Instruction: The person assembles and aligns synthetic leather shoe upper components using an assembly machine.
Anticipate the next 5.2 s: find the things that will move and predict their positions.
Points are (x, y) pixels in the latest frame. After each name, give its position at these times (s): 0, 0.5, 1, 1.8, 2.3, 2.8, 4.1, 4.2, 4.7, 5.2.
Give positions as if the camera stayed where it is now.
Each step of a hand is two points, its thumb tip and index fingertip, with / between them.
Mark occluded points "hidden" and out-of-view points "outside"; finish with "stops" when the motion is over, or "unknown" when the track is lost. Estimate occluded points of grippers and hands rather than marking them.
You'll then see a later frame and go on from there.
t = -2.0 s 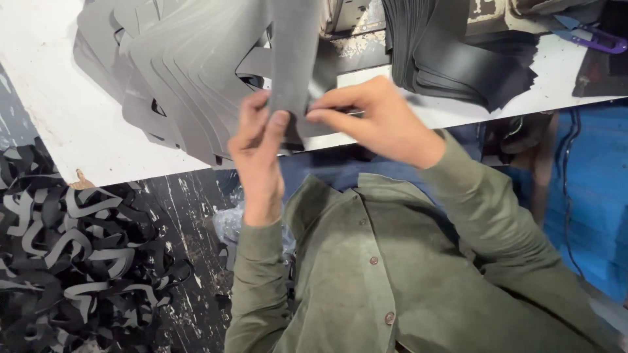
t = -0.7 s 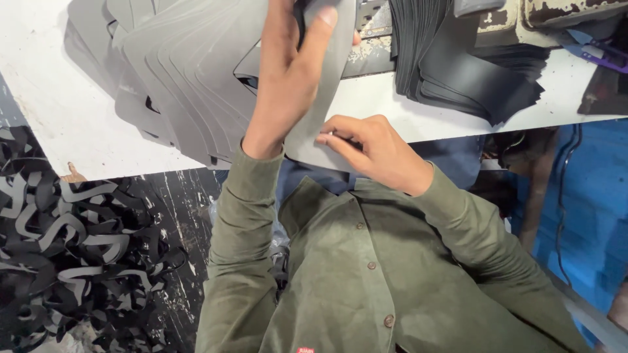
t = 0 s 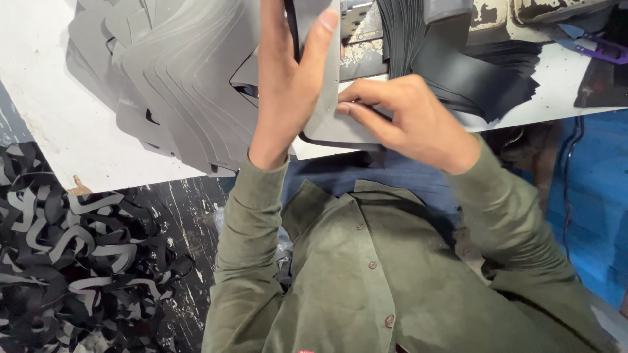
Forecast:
grey curved leather piece: (324, 103) (321, 61) (352, 31) (330, 52) (326, 44) (337, 13) hidden hidden hidden hidden
black curved leather piece: (310, 140) (302, 92) (298, 23) (320, 125) (323, 100) (339, 37) hidden hidden hidden hidden
grey curved leather piece: (220, 78) (220, 78) (220, 78) (220, 78) (220, 78) (220, 78) (235, 58) (236, 57) (242, 69) (241, 71)
black curved leather piece: (461, 71) (461, 71) (461, 71) (461, 71) (461, 71) (461, 71) (462, 53) (466, 49) (447, 74) (418, 97)
left hand: (326, 19)/outside (333, 78)/(309, 44) (319, 20)/outside (311, 23)/(299, 1) (315, 62)/(307, 28) outside (249, 87)/(213, 62) (249, 87)/(210, 65) (247, 99)/(220, 80) (247, 100)/(219, 79)
right hand: (348, 109)/(341, 102) (354, 56)/(365, 49) (400, 35)/(410, 17) (343, 70)/(337, 66) (347, 61)/(339, 60) (356, 13)/(351, 10) (470, 53)/(487, 49) (477, 51)/(490, 45) (437, 90)/(454, 96) (404, 117)/(413, 113)

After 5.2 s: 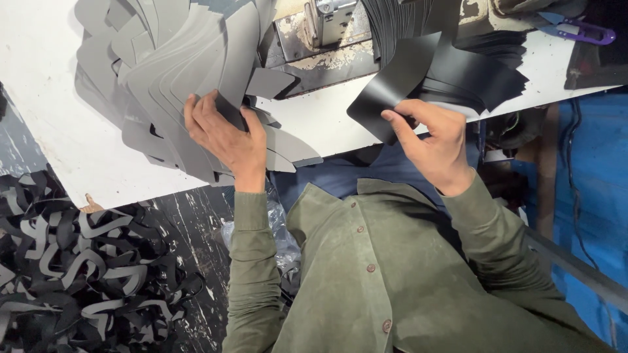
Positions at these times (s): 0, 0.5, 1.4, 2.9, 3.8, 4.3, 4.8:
grey curved leather piece: (234, 83) (195, 110) (304, 129) (310, 108) (335, 38) (324, 70) (317, 66)
black curved leather piece: (391, 93) (368, 87) (288, 60) (306, 139) (288, 54) (323, 128) (313, 114)
left hand: (242, 111)/(215, 93) (202, 132)/(202, 128) (291, 73)/(290, 41) (311, 29)/(291, 8) (311, 43)/(287, 16) (307, 39)/(288, 10) (301, 35)/(287, 8)
right hand: (388, 115)/(396, 111) (373, 106)/(374, 102) (326, 168)/(328, 163) (334, 107)/(330, 100) (395, 30)/(388, 19) (336, 62)/(335, 61) (329, 57)/(329, 58)

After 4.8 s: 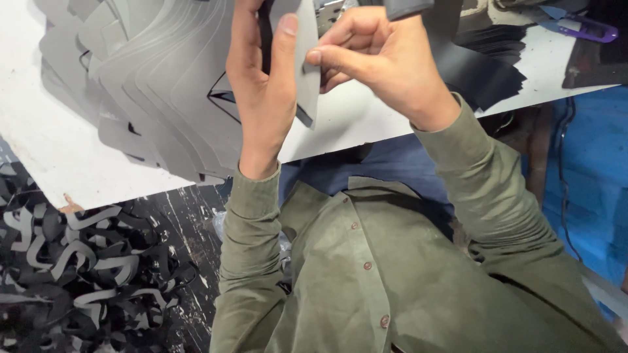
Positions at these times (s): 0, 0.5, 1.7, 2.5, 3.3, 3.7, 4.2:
black curved leather piece: (303, 117) (304, 98) hidden hidden hidden hidden hidden
grey curved leather piece: (196, 88) (196, 88) (205, 70) (266, 86) (307, 140) (301, 117) (288, 120)
black curved leather piece: (473, 74) (473, 74) (454, 45) (301, 83) (304, 202) (266, 72) (297, 110)
left hand: (289, 27)/outside (290, 35)/(275, 7) (209, 93)/(170, 70) (263, 120)/(268, 119) (246, 72)/(284, 57) (281, 67)/(276, 30) (283, 18)/(278, 1)
right hand: (320, 52)/(320, 52) (320, 43)/(317, 46) (459, 41)/(478, 34) (292, 127)/(287, 117) (336, 172)/(338, 168) (304, 160)/(304, 156) (303, 146)/(300, 141)

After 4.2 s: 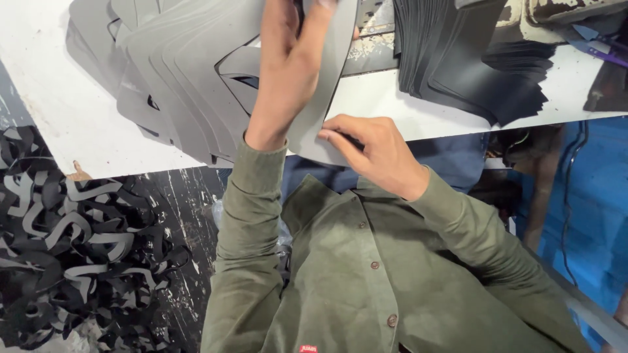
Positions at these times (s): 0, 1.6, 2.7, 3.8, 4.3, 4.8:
grey curved leather piece: (316, 108) (383, 15) (339, 22) hidden hidden hidden
black curved leather piece: (332, 98) outside (351, 62) hidden hidden hidden
left hand: outside (333, 1)/outside (328, 34)/outside outside outside outside
right hand: (329, 137)/(326, 131) (405, 14)/(416, 5) (362, 14)/(354, 14) unknown

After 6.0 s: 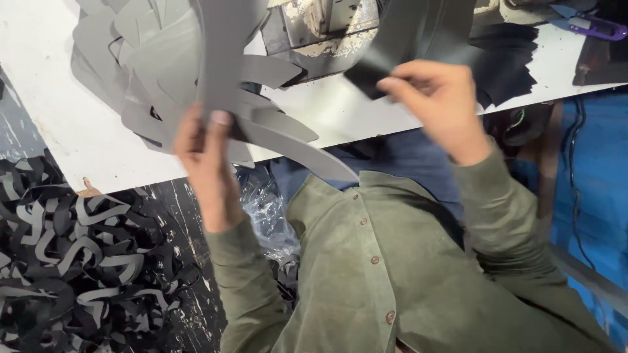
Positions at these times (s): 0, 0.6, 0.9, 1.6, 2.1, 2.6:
grey curved leather piece: (224, 88) (309, 127) (316, 112) (302, 104) (321, 82) (318, 31)
black curved leather piece: (388, 54) (307, 188) (295, 173) (290, 152) (329, 119) (292, 65)
left hand: (221, 115)/(217, 103) (266, 66)/(296, 48) (305, 57)/(298, 23) (311, 39)/(288, 4) (314, 44)/(295, 14) (323, 50)/(299, 19)
right hand: (388, 84)/(388, 78) (339, 162)/(337, 160) (321, 157)/(322, 156) (322, 129)/(316, 126) (343, 83)/(338, 83) (356, 17)/(371, 7)

